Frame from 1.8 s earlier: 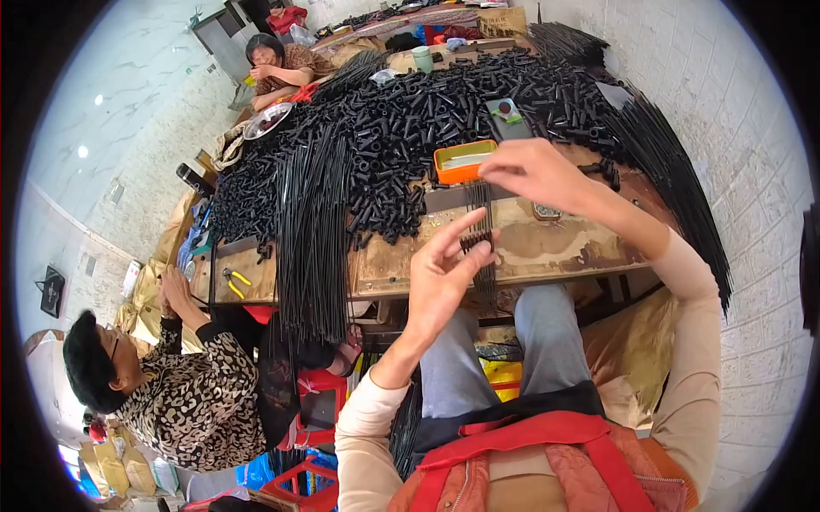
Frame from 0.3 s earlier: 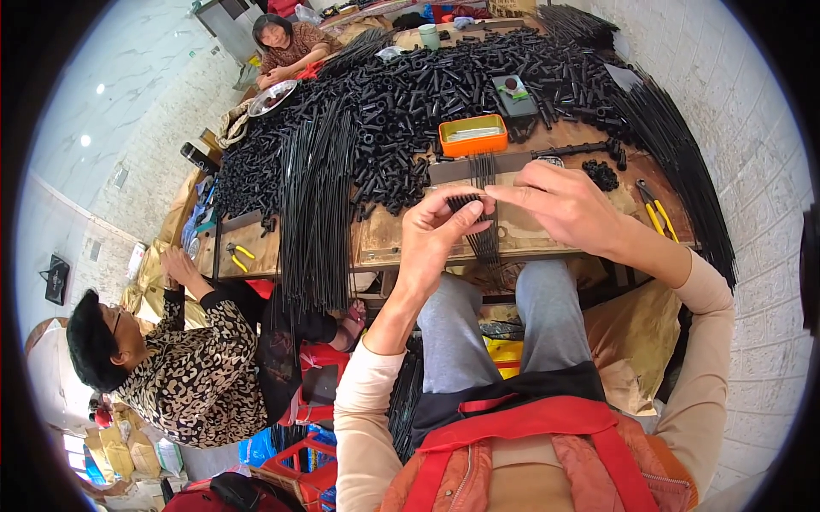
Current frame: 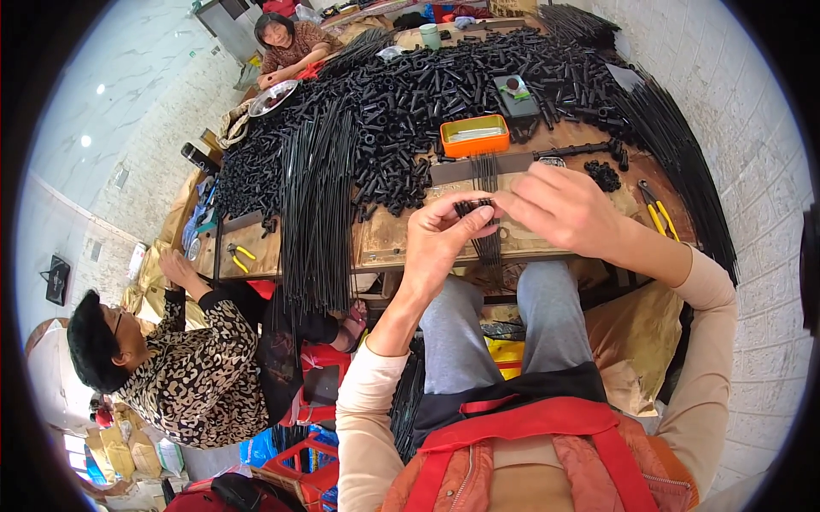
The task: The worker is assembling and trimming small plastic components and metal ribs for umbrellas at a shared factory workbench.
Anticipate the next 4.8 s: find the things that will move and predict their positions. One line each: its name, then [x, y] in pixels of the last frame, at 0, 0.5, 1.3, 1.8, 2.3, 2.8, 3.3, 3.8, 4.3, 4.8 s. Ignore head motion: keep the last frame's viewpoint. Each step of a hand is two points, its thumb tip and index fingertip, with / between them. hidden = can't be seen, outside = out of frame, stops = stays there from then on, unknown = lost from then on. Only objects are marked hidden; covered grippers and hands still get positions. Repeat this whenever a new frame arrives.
thin silver wire: [491, 198] [503, 190] [500, 198] [494, 193] [483, 199] [464, 206] [455, 280] [491, 294] [481, 286] [479, 287]
thin silver wire: hidden hidden hidden hidden hidden hidden hidden [466, 133] [482, 159] [480, 160]
left hand: [485, 213]/[491, 196] [483, 209]/[487, 189] [485, 213]/[488, 189] [483, 212]/[486, 188] [484, 213]/[493, 190] [494, 267]/[490, 223] [505, 275]/[511, 230] stops
right hand: [520, 211]/[501, 193] [545, 201]/[528, 184] [544, 210]/[526, 189] [538, 203]/[520, 187] [537, 211]/[514, 193] [553, 177]/[543, 164] [479, 129]/[477, 126] [477, 127]/[474, 127] [504, 163]/[494, 159] [502, 165]/[495, 161]

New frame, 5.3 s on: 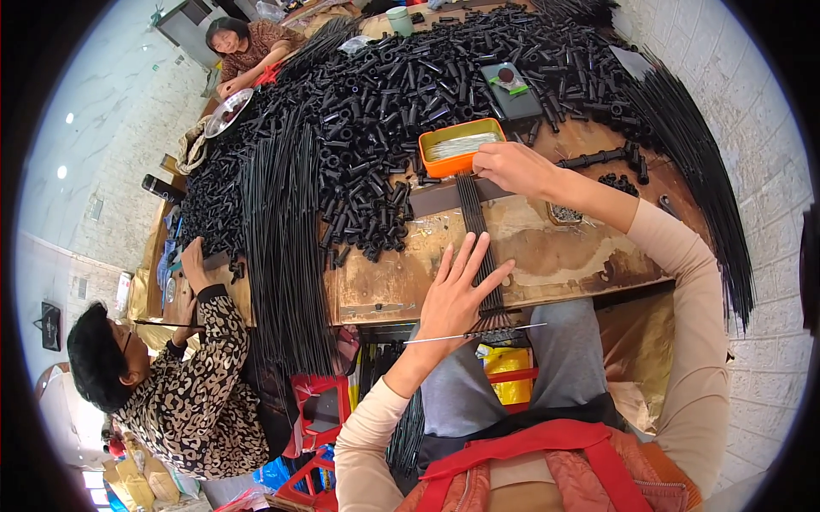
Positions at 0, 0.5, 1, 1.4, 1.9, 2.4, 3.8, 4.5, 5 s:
thin silver wire: [477, 334] [476, 330] [482, 326] [486, 327] [483, 305] [495, 303] [507, 294] [522, 290] [499, 263]
right hand: [487, 175]/[481, 170] [489, 173]/[485, 170] [482, 176]/[474, 165] [481, 176]/[475, 169] [476, 173]/[465, 167] [483, 173]/[484, 168] [482, 172]/[477, 167] [472, 139]/[468, 140] [471, 137]/[468, 138]

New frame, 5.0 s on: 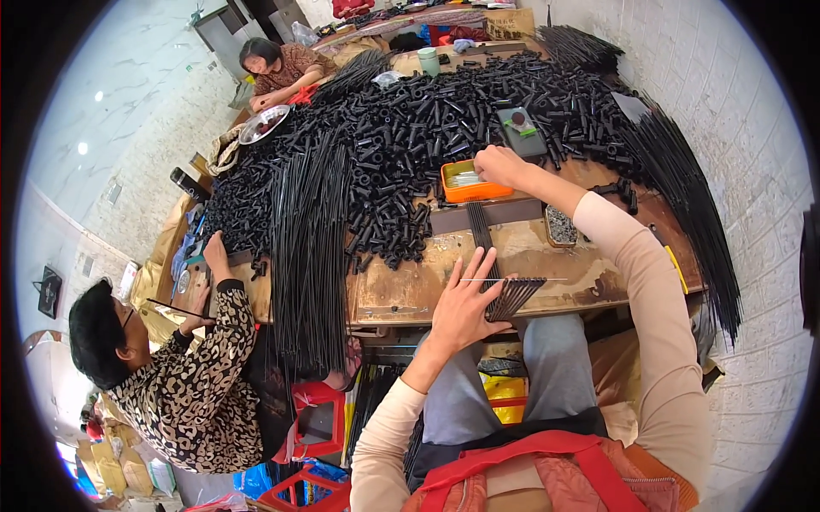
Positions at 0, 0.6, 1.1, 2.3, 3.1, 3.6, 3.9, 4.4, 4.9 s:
bundle of black umbrella ribs: [489, 262] [491, 280] [492, 282] [491, 280] [491, 280] [529, 202] [547, 171] [589, 228] [550, 333]
thin silver wire: [504, 279] [514, 361] [508, 372] [511, 368] [492, 360] hidden hidden hidden hidden
left hand: [507, 325]/[518, 276] [504, 323]/[516, 282] [509, 321]/[517, 282] [489, 320]/[516, 283] [470, 325]/[488, 269] [483, 201]/[502, 199] [563, 327]/[560, 350] [504, 285]/[542, 238] [546, 390]/[547, 383]
right hand: [485, 172]/[483, 173] [503, 199]/[493, 197] [508, 205]/[489, 200] [495, 203]/[491, 199] [522, 236]/[501, 202] [527, 207]/[513, 214] [534, 142]/[528, 148] [551, 183]/[553, 192] [553, 317]/[547, 347]

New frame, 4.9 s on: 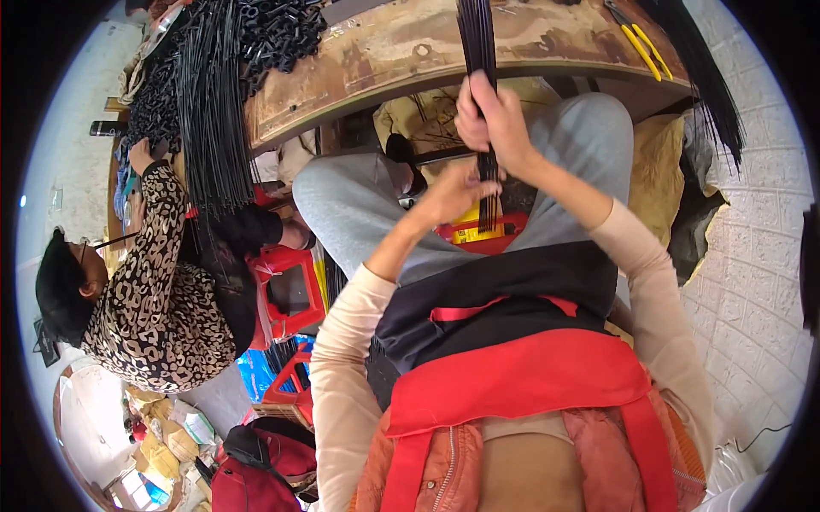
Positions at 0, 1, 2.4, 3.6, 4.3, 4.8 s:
bundle of black umbrella ribs: [483, 109] [447, 118] [461, 124] [444, 123] [467, 227] [446, 240]
black plastic runner tube: hidden hidden hidden hidden [569, 65] [373, 134]
black plastic notched top cap: hidden hidden hidden [282, 17] [411, 63] hidden
left hand: [497, 187]/[499, 180] [448, 100]/[458, 84] [377, 124]/[385, 108] [281, 28]/[287, 15] [542, 90]/[536, 49] [399, 123]/[439, 119]
right hand: [474, 76]/[478, 117] [443, 140]/[434, 126] [449, 120]/[440, 120] [438, 131]/[432, 128] [431, 169]/[427, 176] [410, 204]/[411, 208]

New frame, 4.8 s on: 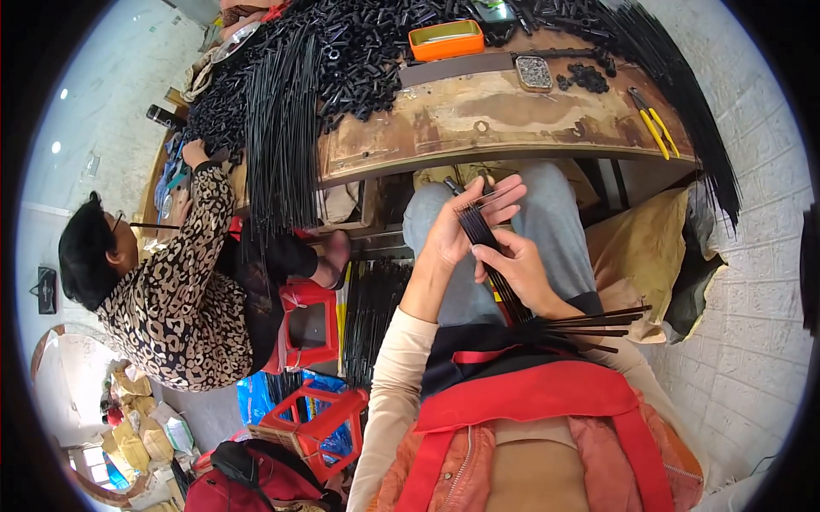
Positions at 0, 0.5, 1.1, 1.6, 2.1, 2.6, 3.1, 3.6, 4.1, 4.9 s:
bundle of black umbrella ribs: [502, 282] [508, 277] [504, 278] [504, 278] [503, 260] [479, 226] [476, 225] [475, 225] [481, 233] [480, 237]
thin silver wire: [487, 201] [482, 204] [479, 206] [479, 207] [480, 194] [457, 169] [455, 167] [453, 167] [458, 174] [457, 176]
thin silver wire: [484, 196] [480, 198] [476, 198] [477, 198] [479, 187] [456, 162] [454, 160] [452, 160] [457, 167] [456, 169]
black plastic runner tube: [452, 186] [443, 187] [432, 188] [441, 198] [450, 186] [430, 165] [427, 162] [426, 164] [432, 171] [433, 174]
black plastic notched top cap: hidden hidden [415, 209] [412, 219] [420, 207] [403, 181] [400, 180] [399, 181] [403, 189] [402, 195]
left hand: [476, 179]/[505, 181] [459, 175]/[476, 176] [433, 190]/[437, 191] [435, 203]/[444, 197] [445, 190]/[448, 179] [424, 168]/[427, 161] [420, 166]/[424, 156] [420, 168]/[424, 163] [426, 174]/[424, 161] [429, 182]/[434, 172]
right hand: [478, 248]/[477, 252] [485, 244]/[483, 246] [480, 245]/[479, 249] [483, 244]/[482, 247] [482, 228]/[483, 232] [460, 197]/[460, 203] [456, 195]/[457, 201] [454, 197]/[455, 203] [460, 205]/[460, 209] [458, 207]/[457, 209]

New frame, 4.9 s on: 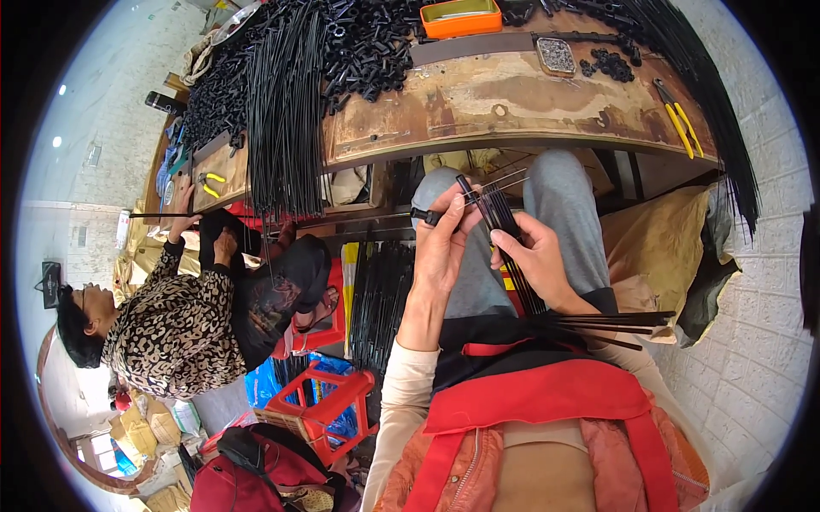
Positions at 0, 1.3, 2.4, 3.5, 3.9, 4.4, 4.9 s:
bundle of black umbrella ribs: [520, 271] [526, 272] [529, 252] [537, 285] stops
thin silver wire: [496, 192] [497, 194] [506, 181] [515, 207] [515, 202] stops
thin silver wire: [495, 183] [496, 185] [505, 174] [514, 199] [513, 194] stops
black plastic runner tube: [466, 188] [480, 189] [492, 173] [500, 203] [498, 194] [501, 189] [496, 197]
black plastic notched top cap: [427, 215] [450, 212] [482, 149] [487, 172] [483, 163] [488, 165] [484, 175]
left hand: [462, 200]/[467, 185] [479, 205]/[499, 195] [479, 159]/[481, 151] [494, 183]/[487, 170] [487, 174]/[487, 158] [492, 176]/[491, 159] [502, 215]/[467, 167]
right hand: [496, 234]/[495, 234] [508, 221]/[493, 223] [515, 212]/[497, 194] [521, 240]/[504, 216] [523, 235]/[505, 210] stops

